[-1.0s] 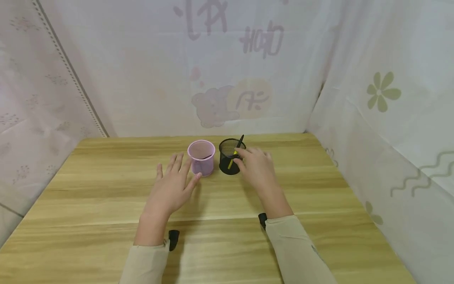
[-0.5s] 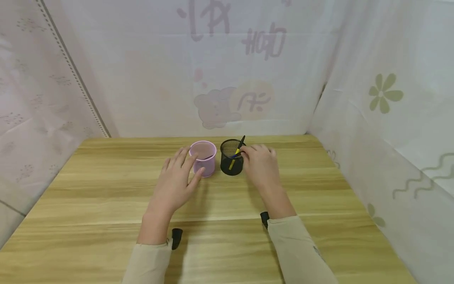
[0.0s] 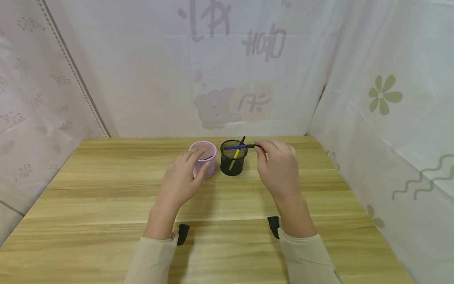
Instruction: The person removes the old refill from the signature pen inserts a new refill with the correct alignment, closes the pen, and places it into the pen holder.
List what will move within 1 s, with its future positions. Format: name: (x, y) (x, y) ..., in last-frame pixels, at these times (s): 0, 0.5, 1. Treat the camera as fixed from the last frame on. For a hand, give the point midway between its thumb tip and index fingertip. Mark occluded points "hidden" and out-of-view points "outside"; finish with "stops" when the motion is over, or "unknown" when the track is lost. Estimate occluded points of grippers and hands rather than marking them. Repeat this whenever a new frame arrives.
blue and black pen: (239, 147) (224, 156) (221, 170)
left hand: (214, 158) (213, 159) (208, 171)
right hand: (263, 146) (257, 155) (252, 169)

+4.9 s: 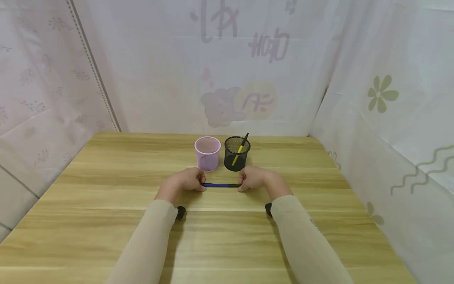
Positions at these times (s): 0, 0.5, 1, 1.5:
blue and black pen: (221, 185) (222, 184) (219, 174) (221, 165)
left hand: (212, 186) (213, 185) (213, 175) (217, 165)
right hand: (247, 188) (247, 188) (246, 179) (248, 171)

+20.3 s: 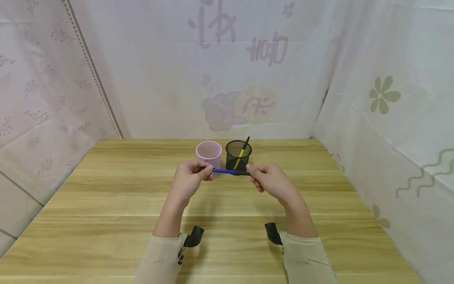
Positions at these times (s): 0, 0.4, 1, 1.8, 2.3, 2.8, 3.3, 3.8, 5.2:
blue and black pen: (224, 171) (223, 171) (222, 170) (222, 170) (222, 170) (222, 170) (222, 169) (220, 169) (212, 167)
left hand: (221, 169) (220, 169) (219, 169) (218, 168) (218, 168) (218, 168) (218, 168) (217, 168) (208, 166)

